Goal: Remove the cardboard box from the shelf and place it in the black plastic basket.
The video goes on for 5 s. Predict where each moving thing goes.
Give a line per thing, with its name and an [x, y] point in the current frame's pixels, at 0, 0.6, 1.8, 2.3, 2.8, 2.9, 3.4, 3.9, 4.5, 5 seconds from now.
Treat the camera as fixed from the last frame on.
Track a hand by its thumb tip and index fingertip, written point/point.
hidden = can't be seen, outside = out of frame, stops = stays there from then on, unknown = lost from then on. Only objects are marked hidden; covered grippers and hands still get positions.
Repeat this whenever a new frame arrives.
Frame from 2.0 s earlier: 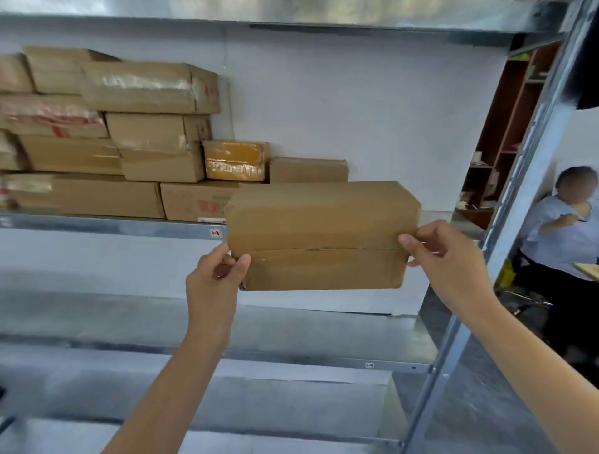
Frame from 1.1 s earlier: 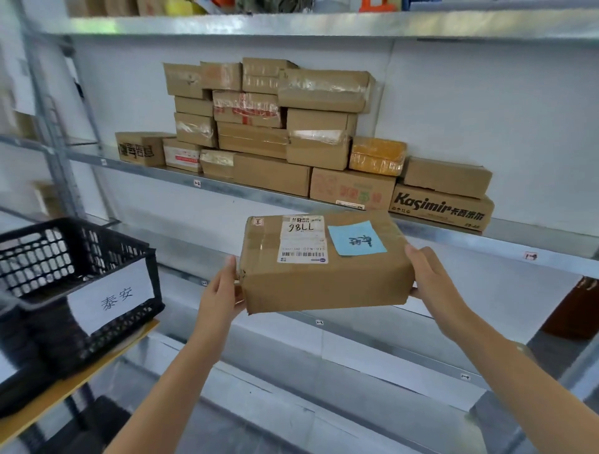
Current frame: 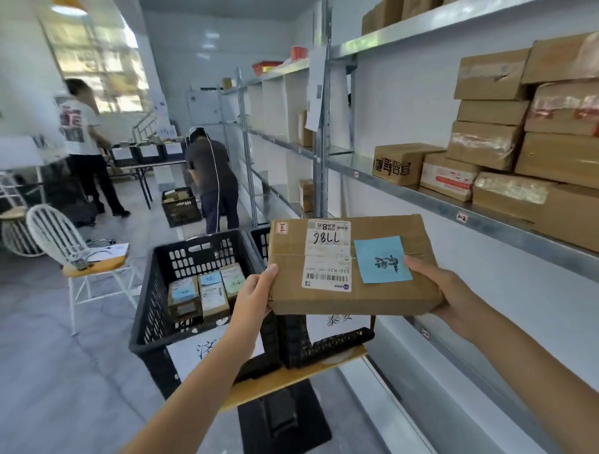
large cardboard box with blue note: [354, 265] [320, 241] [295, 256] [290, 271] [290, 269] [291, 266] [298, 268] stops
left hand: [274, 266]/[280, 273] [259, 237]/[259, 231] [273, 230]/[268, 223] [263, 233]/[257, 226] [272, 235]/[267, 228] [272, 235]/[267, 227] [285, 232]/[283, 220] [354, 242]/[356, 222] outside unknown
right hand: [405, 261]/[392, 256] [343, 227]/[346, 237] [308, 238]/[314, 236] [306, 253]/[308, 253] [309, 249]/[312, 245] [307, 246]/[309, 240] [314, 226]/[317, 211] [375, 240]/[387, 216] outside unknown

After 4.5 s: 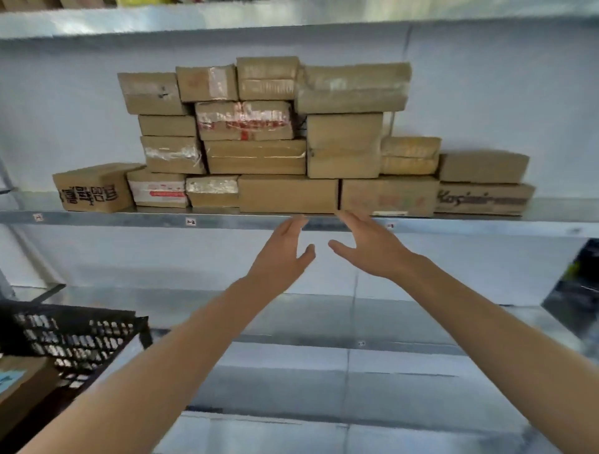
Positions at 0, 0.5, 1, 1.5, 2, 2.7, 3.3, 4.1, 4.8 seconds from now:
small cardboard box with yellow note: [483, 167] [483, 167] [483, 167] [489, 164] [523, 162] [486, 232] [402, 290] [320, 343] [47, 349]
left hand: [312, 243]/[306, 216] [489, 210]/[476, 184] [484, 186]/[469, 174] [476, 185]/[448, 167] [484, 171]/[482, 159] [438, 237]/[431, 227] [342, 315]/[351, 309] [281, 357]/[269, 362] outside
right hand: [328, 240]/[336, 211] [559, 212]/[556, 194] [544, 170]/[557, 152] [514, 177]/[527, 164] [567, 165]/[562, 168] [522, 228]/[517, 221] [444, 277]/[441, 291] [346, 328]/[344, 326] [94, 321]/[103, 328]

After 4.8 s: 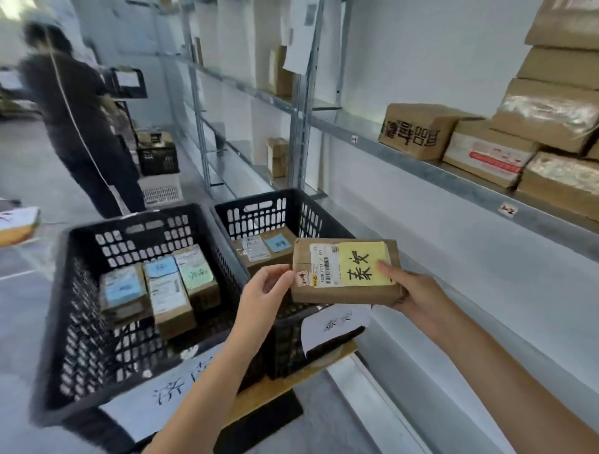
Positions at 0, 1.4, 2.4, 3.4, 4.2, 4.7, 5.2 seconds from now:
small cardboard box with yellow note: [346, 271] [274, 274] [269, 279] stops
left hand: [290, 272]/[291, 265] [251, 236]/[242, 225] [272, 226]/[263, 211] [532, 279]/[532, 234] unknown
right hand: [377, 266]/[370, 270] [286, 269]/[286, 275] [301, 219]/[297, 209] [566, 284]/[587, 249] unknown

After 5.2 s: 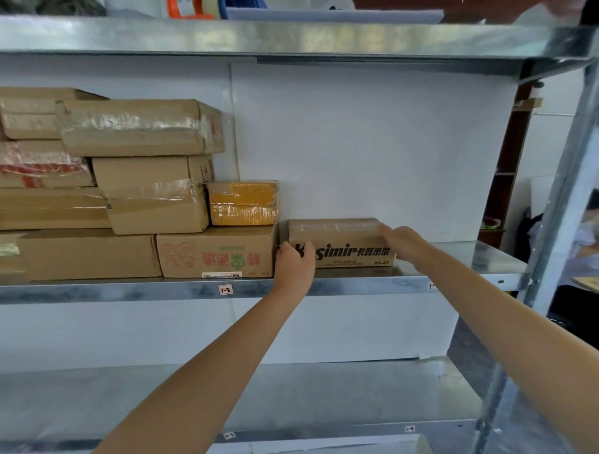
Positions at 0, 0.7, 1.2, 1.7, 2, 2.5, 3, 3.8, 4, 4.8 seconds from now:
Kasimir printed cardboard box: [339, 243] [359, 269] [254, 361] [95, 415] outside outside outside hidden hidden hidden
left hand: [307, 242]/[297, 246] [294, 272]/[289, 286] [179, 377]/[182, 367] outside outside outside unknown
right hand: [378, 223]/[381, 243] [417, 265]/[425, 266] [310, 361]/[306, 342] [183, 398]/[182, 373] [100, 385]/[95, 401] outside outside unknown

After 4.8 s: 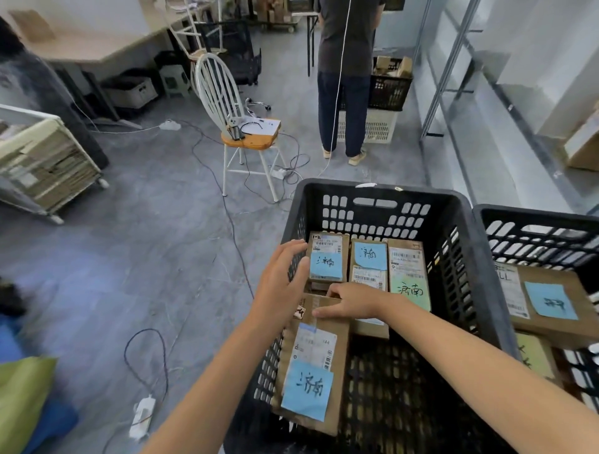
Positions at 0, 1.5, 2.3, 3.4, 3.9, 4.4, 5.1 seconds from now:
left hand: [305, 258]/[309, 243] [306, 261]/[311, 249] [367, 275]/[381, 244] unknown
right hand: [310, 314]/[323, 304] [323, 324]/[327, 290] [427, 305]/[438, 268] unknown

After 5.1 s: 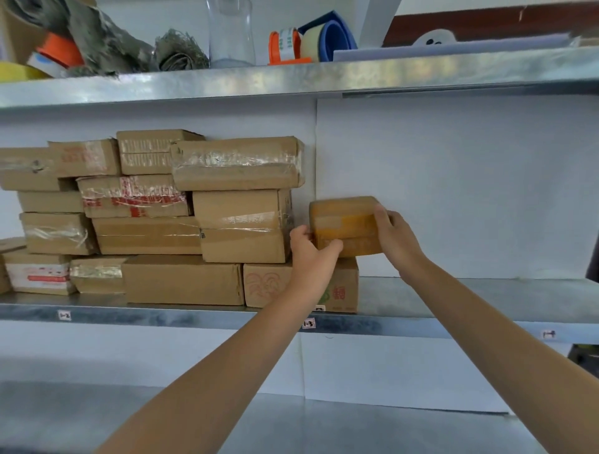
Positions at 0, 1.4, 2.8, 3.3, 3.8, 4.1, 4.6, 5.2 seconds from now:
small orange-taped box: [347, 227] [150, 420] outside outside outside outside outside outside
left hand: [339, 240]/[317, 224] outside/[85, 452] unknown
right hand: [378, 202]/[376, 211] [206, 399]/[218, 402] outside outside outside outside outside outside

